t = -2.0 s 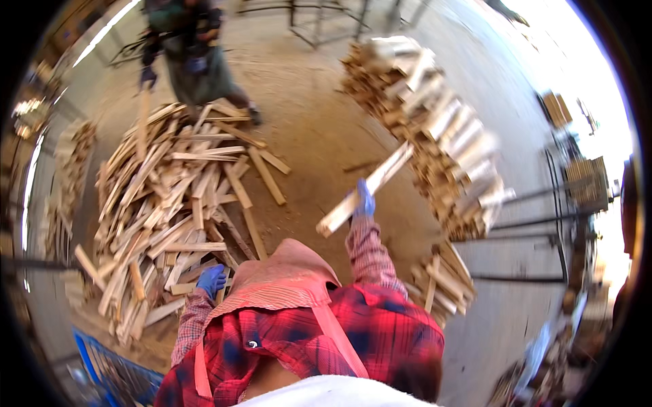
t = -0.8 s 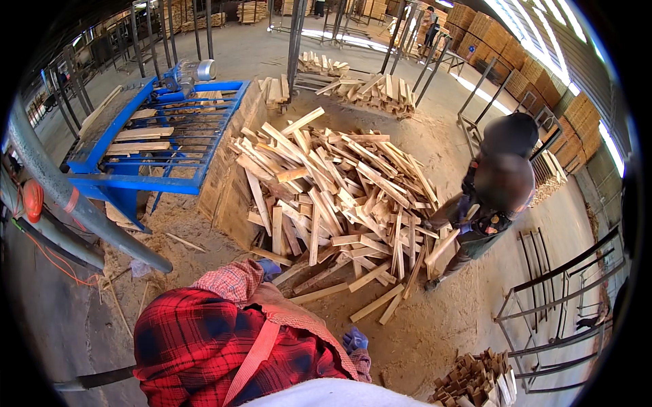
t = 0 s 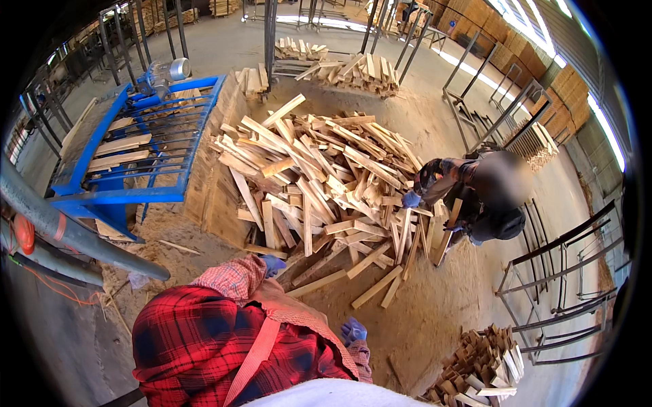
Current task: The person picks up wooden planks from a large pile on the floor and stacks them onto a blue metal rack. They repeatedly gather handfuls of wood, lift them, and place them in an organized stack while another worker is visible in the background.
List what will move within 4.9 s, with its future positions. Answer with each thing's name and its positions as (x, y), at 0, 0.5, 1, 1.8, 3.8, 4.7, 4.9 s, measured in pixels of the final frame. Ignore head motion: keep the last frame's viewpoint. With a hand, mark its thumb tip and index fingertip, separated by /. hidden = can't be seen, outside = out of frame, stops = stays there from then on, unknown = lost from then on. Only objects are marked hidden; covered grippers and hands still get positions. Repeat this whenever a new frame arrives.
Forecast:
long tan plank: (268, 137) (268, 137) (289, 149) (294, 227) hidden hidden hidden
left hand: (285, 264)/(280, 270) (273, 234)/(270, 237) (266, 141)/(268, 131) (281, 182)/(281, 190) (277, 216)/(276, 217) (276, 214)/(275, 215) (279, 205)/(279, 207)
right hand: (351, 317)/(348, 318) (327, 293)/(324, 297) (298, 269)/(296, 271) (282, 238)/(283, 239) (306, 284)/(299, 288) (298, 275)/(290, 278) (298, 268)/(292, 271)

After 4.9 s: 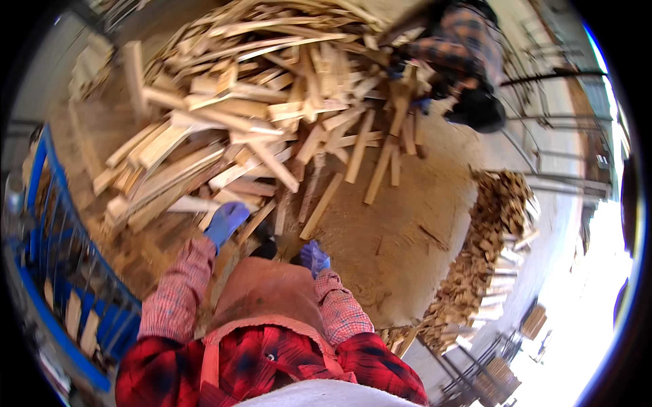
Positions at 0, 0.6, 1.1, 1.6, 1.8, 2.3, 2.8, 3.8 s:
light wooden plank: (163, 144) (168, 139) (146, 149) (194, 203) (258, 256) (475, 270) hidden hidden
left hand: (245, 210)/(246, 208) (171, 151)/(162, 124) (179, 157)/(173, 146) (188, 261)/(171, 241) (247, 302)/(236, 285) (414, 270)/(411, 244) (321, 241)/(300, 224) (190, 214)/(177, 208)
right hand: (310, 241)/(305, 248) (315, 245)/(307, 252) (253, 215)/(248, 218) (246, 238)/(238, 242) (245, 256)/(231, 268) (474, 263)/(471, 261) (404, 250)/(405, 248) (221, 207)/(213, 211)

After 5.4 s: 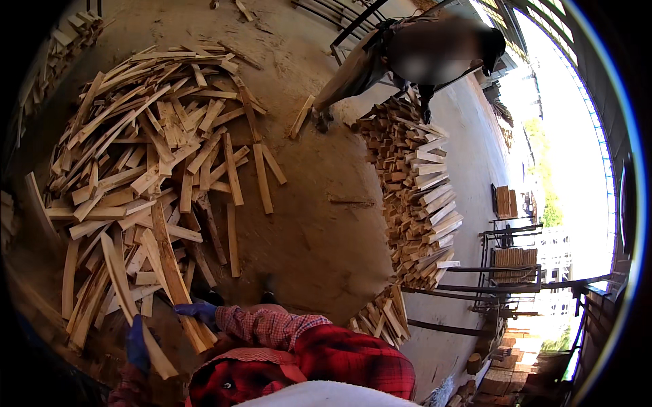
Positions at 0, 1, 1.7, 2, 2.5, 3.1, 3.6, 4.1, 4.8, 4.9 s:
bunch of broad pale planks: hidden hidden (118, 266) (118, 266) (109, 289) (173, 307) (338, 262) hidden hidden hidden
left hand: (135, 315)/(141, 319) (355, 249)/(342, 230) (136, 311)/(123, 312) (95, 294)/(78, 289) (107, 293)/(107, 298) (170, 308)/(183, 312) (333, 261)/(322, 265) (269, 275)/(254, 272) (107, 312)/(92, 302) (104, 310)/(92, 299)
right hand: (178, 307)/(175, 306) (435, 195)/(435, 198) (212, 271)/(217, 274) (161, 275)/(165, 279) (115, 300)/(117, 305) (176, 314)/(175, 323) (330, 266)/(318, 265) (414, 188)/(411, 185) (205, 278)/(210, 276) (207, 276)/(213, 274)

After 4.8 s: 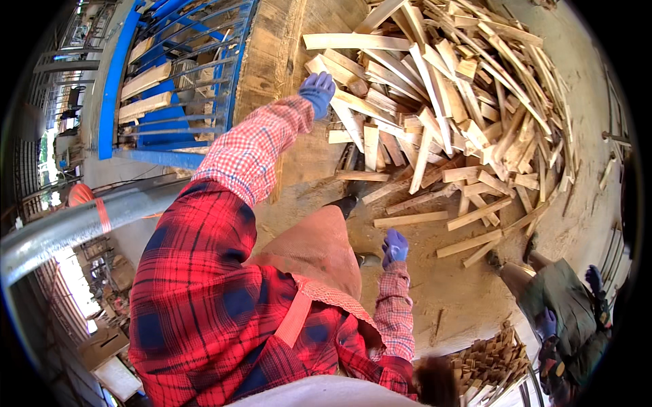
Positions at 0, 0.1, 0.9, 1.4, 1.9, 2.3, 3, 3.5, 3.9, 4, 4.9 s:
bunch of thin pale planks: (359, 105) (359, 105) (376, 196) (377, 182) (375, 229) (391, 266) hidden hidden hidden hidden hidden
whitish plank: hidden hidden (394, 135) (394, 135) (406, 143) (393, 247) hidden hidden hidden hidden hidden
small bunch of light planks: hidden hidden hidden hidden hidden hidden hidden (397, 120) (357, 106) (364, 111) (367, 209)
left hand: (326, 108)/(331, 86) (326, 101)/(333, 84) (364, 144)/(375, 129) (358, 196)/(348, 184) (371, 145)/(381, 131) (365, 282)/(360, 272) (411, 287)/(418, 276) (366, 165)/(374, 149) (349, 129)/(352, 125) (353, 130)/(354, 127) (370, 209)/(372, 205)
right hand: (389, 229)/(389, 229) (390, 230)/(390, 232) (365, 201)/(366, 198) (366, 184)/(347, 176) (372, 233)/(359, 225) (382, 257)/(372, 247) outside (380, 293)/(379, 283) (382, 209)/(376, 203) (386, 184)/(379, 181) (389, 169)/(384, 169)

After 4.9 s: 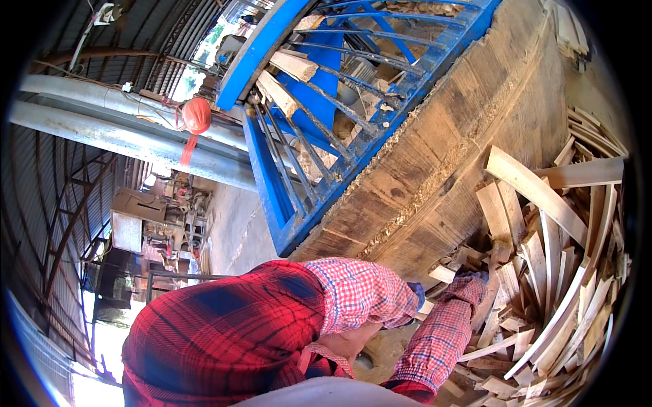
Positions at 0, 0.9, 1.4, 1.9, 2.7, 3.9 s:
small bunch of light planks: (433, 300) (374, 394) outside hidden hidden hidden
short tan plank: (447, 274) (447, 274) (447, 274) (447, 274) (439, 270) (415, 335)
pair of narrow planks: hidden hidden hidden (457, 325) (463, 309) (376, 399)
left hand: (437, 302)/(441, 298) (369, 379)/(369, 375) outside (398, 314)/(403, 301) (415, 267)/(421, 254) (382, 355)/(380, 342)
right hand: (480, 269)/(475, 267) (349, 375)/(360, 374) outside (382, 369)/(389, 373) (474, 301)/(471, 304) (379, 364)/(384, 353)

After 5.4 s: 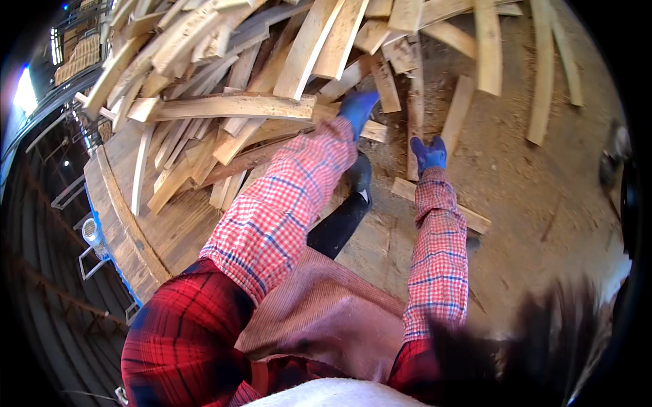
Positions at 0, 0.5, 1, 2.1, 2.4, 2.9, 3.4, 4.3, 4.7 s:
bark-edged plank: (416, 112) (407, 150) (462, 297) hidden hidden hidden hidden hidden hidden
flat tan plank: (384, 81) (366, 96) (447, 284) hidden hidden hidden hidden hidden hidden
large bundle of planks: hidden hidden hidden (363, 104) (363, 104) (365, 120) (409, 190) (442, 169) (445, 212)
left hand: (378, 99)/(378, 105) (379, 111)/(379, 114) (399, 323)/(396, 308) (362, 259)/(359, 260) (310, 146)/(311, 147) (350, 123)/(355, 118) (397, 230)/(397, 226) (422, 156)/(425, 168) (436, 201)/(429, 204)
right hand: (414, 143)/(433, 139) (400, 176)/(412, 165) (414, 303)/(410, 290) (445, 279)/(448, 270) (407, 163)/(425, 162) (364, 100)/(378, 99) (415, 218)/(416, 218) (446, 178)/(444, 175) (445, 212)/(435, 204)

